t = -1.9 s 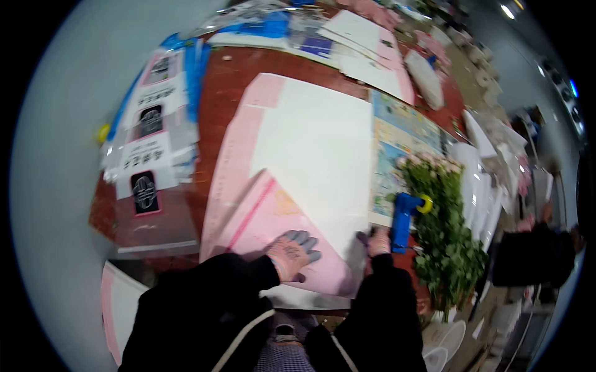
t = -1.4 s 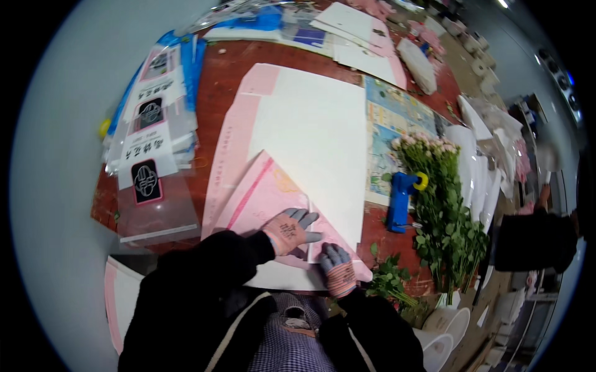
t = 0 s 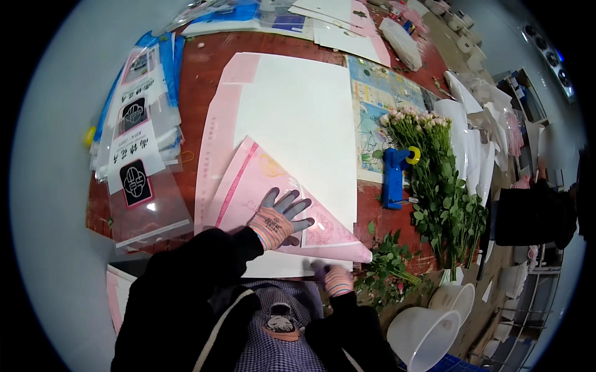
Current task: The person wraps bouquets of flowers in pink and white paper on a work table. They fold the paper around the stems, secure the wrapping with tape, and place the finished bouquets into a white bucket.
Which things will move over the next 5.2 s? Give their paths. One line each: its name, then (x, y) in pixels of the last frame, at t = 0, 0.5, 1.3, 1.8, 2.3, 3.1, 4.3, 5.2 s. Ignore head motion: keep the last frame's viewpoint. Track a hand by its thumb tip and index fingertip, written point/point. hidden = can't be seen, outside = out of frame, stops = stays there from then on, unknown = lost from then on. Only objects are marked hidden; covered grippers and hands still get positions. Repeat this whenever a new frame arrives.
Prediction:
rose bouquet in pink paper cone: (275, 205) (272, 216) (495, 288) (452, 261) (446, 255) (450, 256) (361, 262) (350, 261)
clear printed plastic sleeve: (136, 167) (133, 170) (174, 168) (183, 206) (182, 209) (175, 210) (198, 202) (312, 262)
left hand: (296, 242)/(312, 222) (174, 241)/(168, 224) (218, 215)/(221, 202) (253, 226)/(240, 222) (248, 228)/(237, 220) (236, 216)/(228, 214) (269, 211)/(260, 215) (113, 248)/(108, 216)
right hand: (317, 261)/(326, 260) (328, 251)/(326, 224) (511, 298)/(513, 276) (426, 275)/(429, 261) (425, 268)/(424, 256) (427, 268)/(429, 254) (366, 289)/(376, 275) (438, 250)/(436, 224)

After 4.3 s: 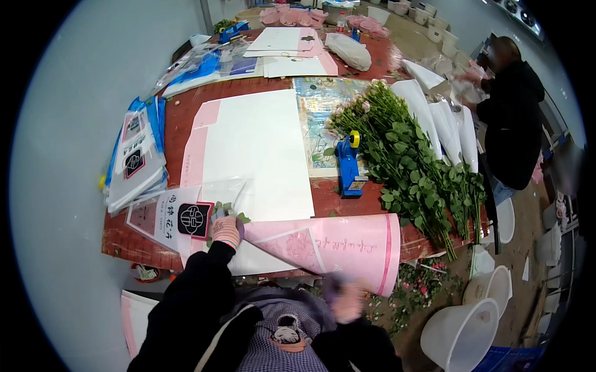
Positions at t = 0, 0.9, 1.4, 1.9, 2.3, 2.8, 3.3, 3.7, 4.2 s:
rose bouquet in pink paper cone: (321, 249) (292, 233) (237, 153) (226, 175) (236, 164) (240, 188) (240, 191) (244, 205) (253, 203)
clear printed plastic sleeve: (184, 218) (253, 243) (237, 154) (223, 171) (239, 164) (245, 192) (245, 194) (242, 211) (248, 208)
left hand: (238, 218)/(233, 223) (116, 242)/(113, 215) (269, 277)/(256, 281) (230, 254)/(237, 255) (270, 250)/(274, 243) (330, 240)/(338, 230) (342, 228)/(342, 221) (340, 214)/(339, 213) (347, 216)/(344, 217)
right hand: (333, 278)/(341, 261) (370, 207)/(363, 183) (265, 228)/(266, 230) (269, 252)/(271, 251) (265, 260)/(272, 254) (347, 255)/(358, 237) (353, 228)/(356, 212) (360, 199)/(368, 175) (354, 230)/(359, 235)

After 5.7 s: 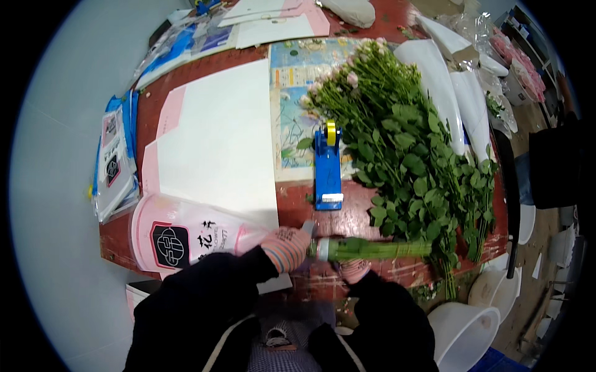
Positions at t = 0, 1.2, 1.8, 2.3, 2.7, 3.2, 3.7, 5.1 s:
rose bouquet in pink paper cone: (196, 238) outside outside hidden hidden hidden hidden hidden
clear printed plastic sleeve: (193, 241) (279, 367) hidden hidden hidden hidden hidden hidden
pink and white wrapping paper sheet: (212, 167) (212, 167) (212, 167) (200, 212) (199, 221) (200, 242) (200, 259) (197, 209)
bunch of pale pink roses: (396, 139) (396, 139) (396, 139) (395, 120) (262, 128) (227, 239) (226, 245) (244, 230)
left hand: (303, 248)/(298, 240) (278, 342)/(269, 326) (327, 348)/(333, 337) (217, 307)/(222, 279) (220, 308)/(222, 290) (229, 323)/(236, 313) (226, 332)/(234, 325) (231, 239)/(241, 227)
right hand: (330, 252)/(329, 243) outside (437, 326)/(450, 319) (469, 203)/(474, 191) (393, 289)/(394, 269) (231, 280)/(216, 238) (228, 278)/(207, 243) (256, 249)/(257, 232)

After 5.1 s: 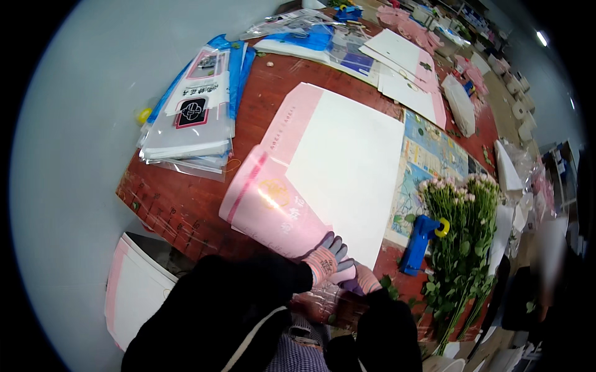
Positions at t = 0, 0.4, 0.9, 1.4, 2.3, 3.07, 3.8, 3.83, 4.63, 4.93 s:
pink and white wrapping paper sheet: (279, 212) (288, 213) (279, 236) (291, 234) (318, 244) (317, 254) (290, 246) (290, 249) (387, 262) (509, 326)
bunch of pale pink roses: (321, 256) (351, 271) (344, 278) (394, 306) (389, 300) (406, 321) hidden hidden hidden hidden
clear printed plastic sleeve: (195, 102) (195, 102) (195, 102) (195, 102) (195, 102) (195, 102) (195, 102) (195, 102) (195, 110) (218, 156)
left hand: (338, 269)/(348, 261) (284, 210)/(263, 172) (245, 261)/(237, 254) (311, 276)/(322, 253) (306, 275)/(324, 257) (302, 278)/(323, 261) (307, 276)/(327, 259) (308, 272)/(326, 256) (190, 149)/(186, 138) (253, 199)/(251, 192)
right hand: (341, 281)/(343, 266) (351, 279)/(357, 270) (360, 294)/(368, 287) (368, 292)/(368, 284) (405, 271)/(406, 267) (372, 280)/(365, 282) (340, 253)/(353, 238) (341, 262)/(350, 244) (352, 345)/(388, 330) outside

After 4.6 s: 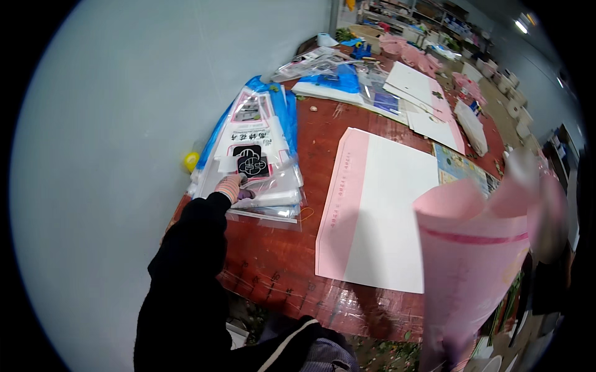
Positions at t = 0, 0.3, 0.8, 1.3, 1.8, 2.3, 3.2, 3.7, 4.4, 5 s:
pink and white wrapping paper sheet: (470, 270) (546, 284) outside (486, 355) (490, 348) (450, 328) (447, 316) (401, 210) (401, 230) (402, 231)
bunch of pale pink roses: hidden hidden (434, 332) (423, 323) (419, 320) (391, 276) (395, 251) (279, 291) (380, 317) (382, 318)
clear printed plastic sleeve: (253, 156) (287, 204) (342, 248) (350, 253) (351, 265) (359, 241) (437, 303) (368, 236) (407, 243) (406, 241)
left hand: (251, 198)/(243, 185) (325, 243)/(320, 236) (375, 292)/(370, 283) (370, 286)/(366, 284) (375, 295)/(366, 284) (386, 270)/(382, 269) (446, 344)/(442, 332) (258, 313)/(248, 300) outside (373, 320)/(375, 314)
right hand: (445, 342)/(464, 324) (497, 363)/(508, 349) outside/(483, 368) (478, 356)/(477, 346) (474, 351)/(475, 346) (401, 335)/(410, 324) (467, 345)/(465, 332) (528, 230)/(525, 221) (395, 315)/(392, 312) (393, 321)/(400, 319)

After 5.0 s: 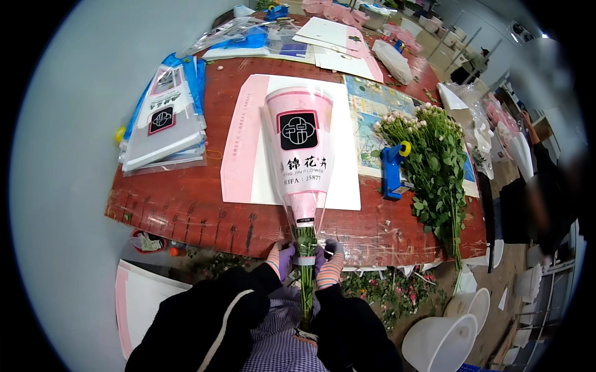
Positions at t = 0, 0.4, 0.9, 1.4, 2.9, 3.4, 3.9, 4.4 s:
pink and white wrapping paper sheet: (301, 149) (315, 147) (264, 180) (252, 190) (291, 193) (292, 193) (308, 188) (295, 206)
bunch of pale pink roses: (305, 244) (325, 235) hidden hidden (405, 224) (409, 225) (411, 230) (408, 238)
clear printed plastic sleeve: (301, 153) (316, 152) (273, 188) (262, 197) (294, 198) (295, 198) (311, 197) (297, 214)
left hand: (295, 246)/(298, 241) (320, 246)/(326, 242) (366, 245)/(378, 236) (353, 236)/(354, 233) (383, 216)/(382, 214) (387, 214)/(383, 214) (385, 224)/(382, 222) (378, 237)/(378, 231)
right hand: (320, 246)/(327, 243) (312, 258)/(327, 251) (361, 257)/(370, 247) (367, 255)/(375, 229) (384, 225)/(381, 221) (384, 220)/(379, 214) (389, 207)/(389, 203) (395, 237)/(386, 248)

